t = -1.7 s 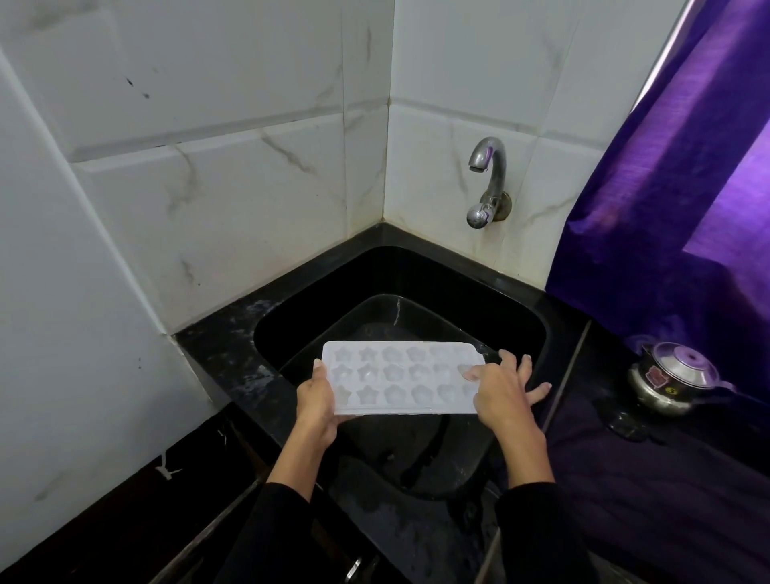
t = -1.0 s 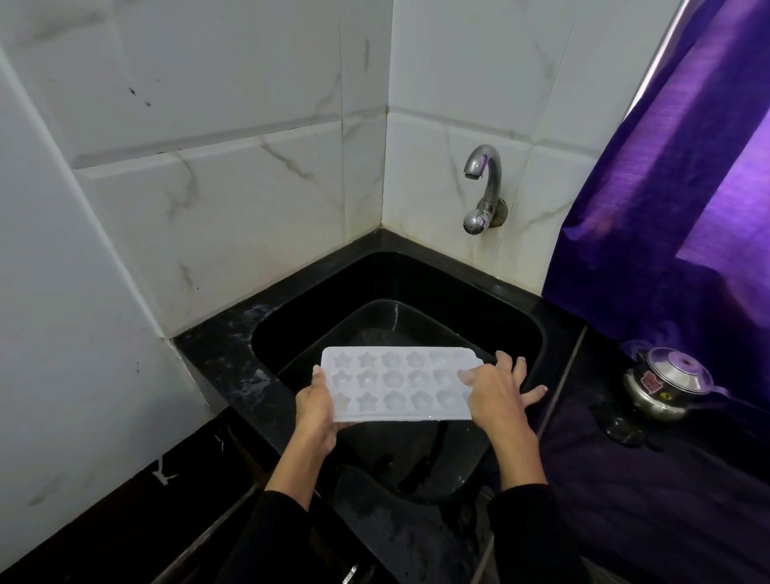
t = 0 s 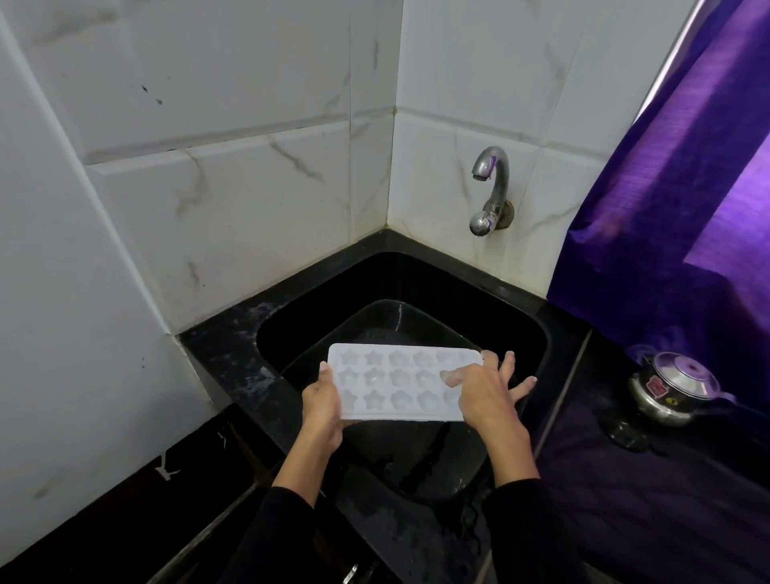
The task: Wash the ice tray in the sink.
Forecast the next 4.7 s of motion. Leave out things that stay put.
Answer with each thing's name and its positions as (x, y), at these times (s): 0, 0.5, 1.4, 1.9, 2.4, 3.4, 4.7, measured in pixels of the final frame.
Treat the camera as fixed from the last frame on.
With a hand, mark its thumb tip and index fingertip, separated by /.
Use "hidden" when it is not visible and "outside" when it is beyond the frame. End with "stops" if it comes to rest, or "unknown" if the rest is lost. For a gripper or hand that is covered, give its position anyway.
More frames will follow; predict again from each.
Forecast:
white ice cube tray: (411, 383) (413, 383) (415, 386) (414, 396) (424, 395) (429, 383) (429, 380)
left hand: (325, 363)/(350, 376) (328, 363)/(352, 374) (328, 365)/(353, 378) (325, 382)/(351, 395) (333, 374)/(358, 387) (340, 363)/(365, 375) (340, 362)/(366, 375)
right hand: (491, 405)/(445, 372) (464, 393)/(450, 390) (464, 401)/(426, 381) (470, 416)/(424, 390) (455, 406)/(411, 380) (455, 398)/(411, 371) (408, 381)/(389, 374)

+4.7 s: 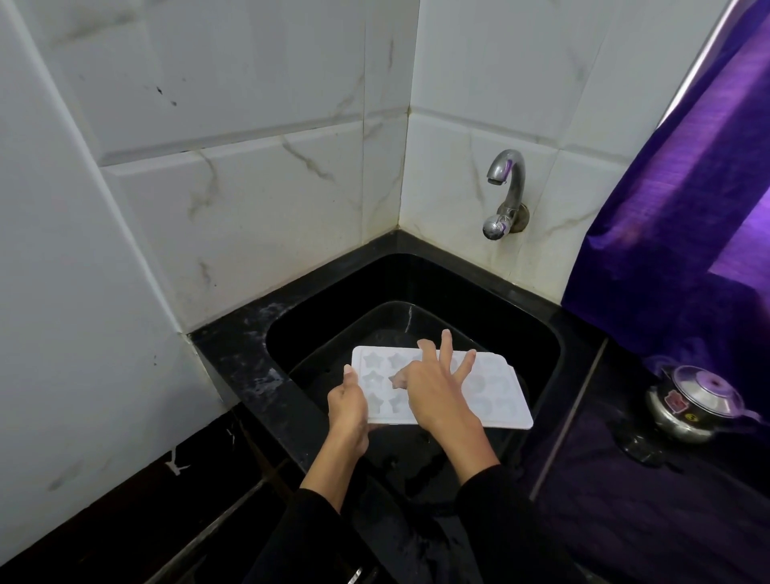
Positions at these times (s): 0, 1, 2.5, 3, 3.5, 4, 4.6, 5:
white ice cube tray: (438, 388) (435, 382) (420, 368) (417, 370) (420, 373) (424, 377) stops
left hand: (349, 366)/(374, 380) (344, 363)/(371, 373) (335, 353)/(358, 363) (331, 352)/(354, 361) (333, 354)/(357, 364) (339, 355)/(362, 367) stops
right hand: (416, 388)/(397, 381) (372, 393)/(361, 369) (516, 410)/(481, 391) (523, 417)/(482, 394) (517, 419)/(485, 396) (503, 425)/(462, 394) (497, 421)/(466, 399) (501, 419)/(472, 395)

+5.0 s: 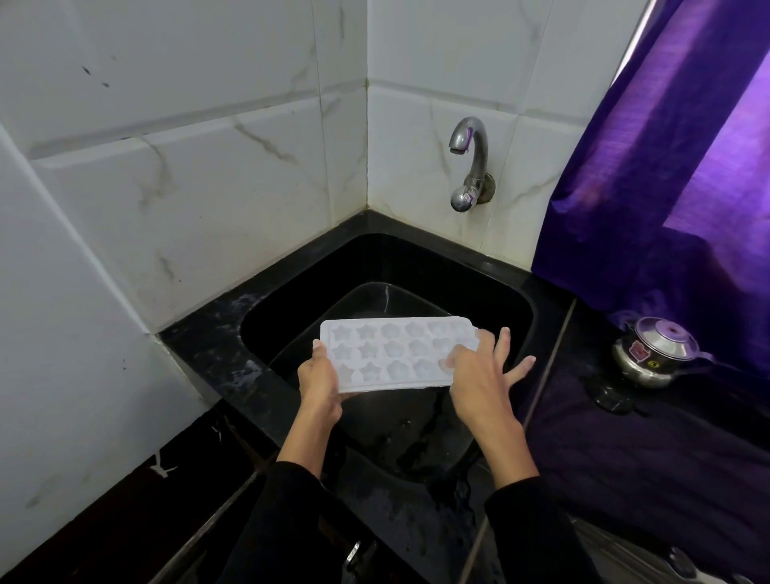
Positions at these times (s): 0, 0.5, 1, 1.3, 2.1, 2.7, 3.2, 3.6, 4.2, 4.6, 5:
right hand: (479, 384)/(450, 364) (466, 396)/(426, 379) (459, 390)/(423, 374) (466, 395)/(422, 374) (458, 388)/(415, 360) (440, 389)/(399, 371) (446, 389)/(405, 371) (418, 382)/(380, 362) (414, 391)/(383, 373) (412, 388)/(382, 372) (381, 379)/(360, 368)

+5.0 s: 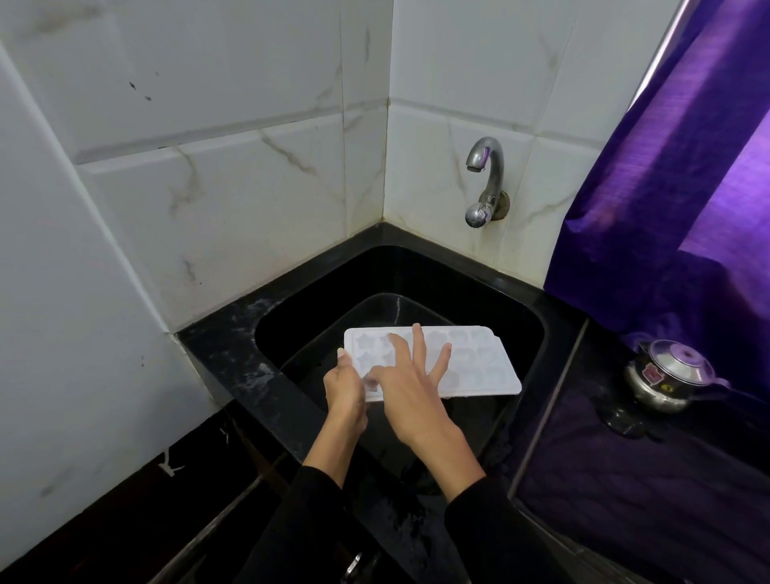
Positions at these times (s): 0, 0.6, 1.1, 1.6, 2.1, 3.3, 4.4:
white ice cube tray: (428, 362) (427, 361) (420, 357) (430, 365) (446, 354) (417, 342) (439, 351)
left hand: (341, 349)/(368, 359) (340, 351)/(367, 361) (335, 344)/(358, 354) (342, 346)/(369, 359) (362, 360)/(384, 380) (391, 365)/(395, 379) (385, 362)/(386, 383)
right hand: (390, 387)/(371, 376) (384, 395)/(366, 381) (500, 339)/(520, 341) (510, 357)/(490, 382) (516, 335)/(497, 366) (432, 335)/(442, 301) (467, 352)/(469, 323)

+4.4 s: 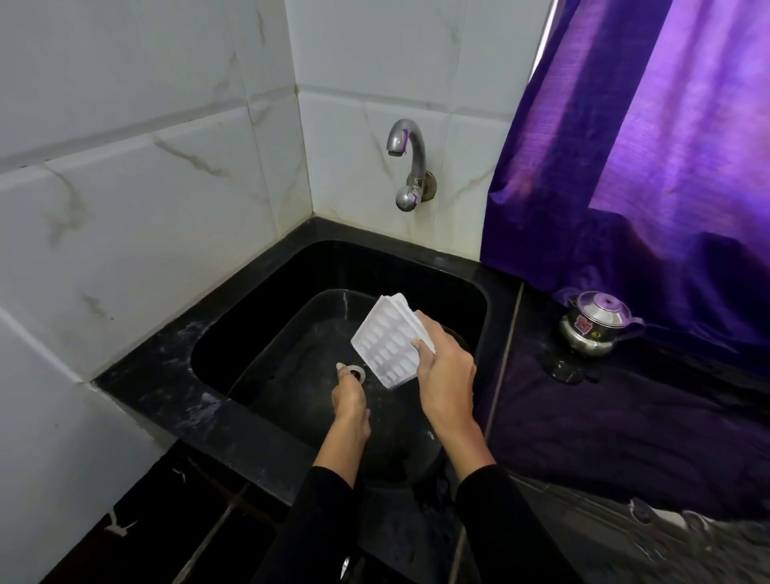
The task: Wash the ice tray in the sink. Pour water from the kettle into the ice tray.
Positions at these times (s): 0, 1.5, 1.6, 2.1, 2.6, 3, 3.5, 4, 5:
white ice cube tray: (392, 342) (623, 433) (623, 439) (618, 443) stops
small steel kettle with pink lid: (594, 323) (594, 323) (594, 323) (594, 323) (600, 321) (600, 327) (724, 341) outside outside
left hand: (341, 363)/(345, 383) (532, 409)/(531, 402) (534, 415)/(527, 405) (537, 403)/(519, 384) (602, 335)/(587, 324) (601, 341)/(591, 317) (696, 362)/(687, 322) outside outside
right hand: (419, 339)/(417, 309) (708, 476)/(707, 466) (708, 479)/(707, 470) (698, 457)/(734, 456) (639, 311)/(637, 322) (615, 324)/(623, 345) outside outside outside

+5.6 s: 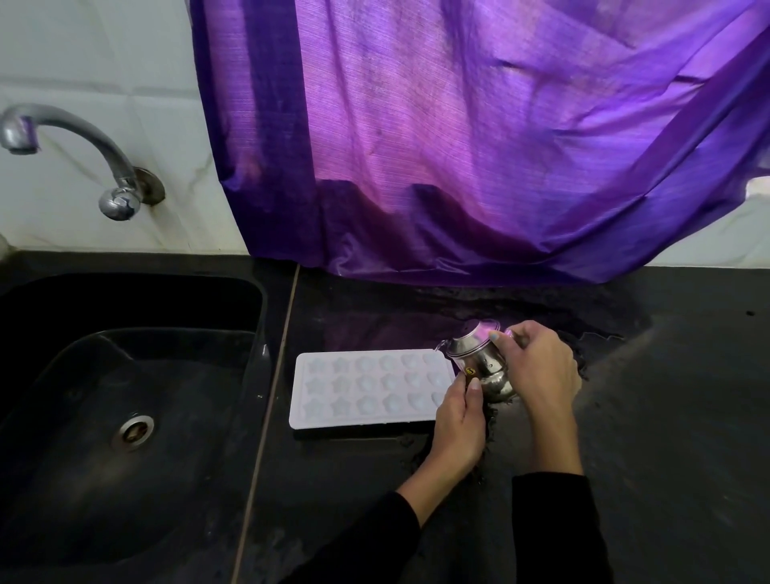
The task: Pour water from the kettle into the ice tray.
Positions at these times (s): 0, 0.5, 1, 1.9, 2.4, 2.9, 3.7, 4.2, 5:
small steel kettle with pink lid: (484, 360) (483, 343) (461, 343) (465, 349) (464, 342) (446, 337) (441, 345) (446, 342) (419, 341)
left hand: (474, 379)/(470, 365) (462, 367)/(465, 349) (451, 365)/(454, 351) (455, 369)/(460, 360) (441, 361)/(452, 354) (426, 360)/(439, 348) (427, 366)/(435, 357) (423, 363)/(433, 353) (407, 364)/(419, 352)
right hand: (495, 325)/(504, 336) (503, 317)/(508, 329) (481, 315)/(484, 316) (477, 316)/(485, 317) (481, 315)/(485, 313) (462, 306)/(465, 305) (452, 309)/(459, 304) (460, 311)/(466, 304) (429, 306)/(436, 298)

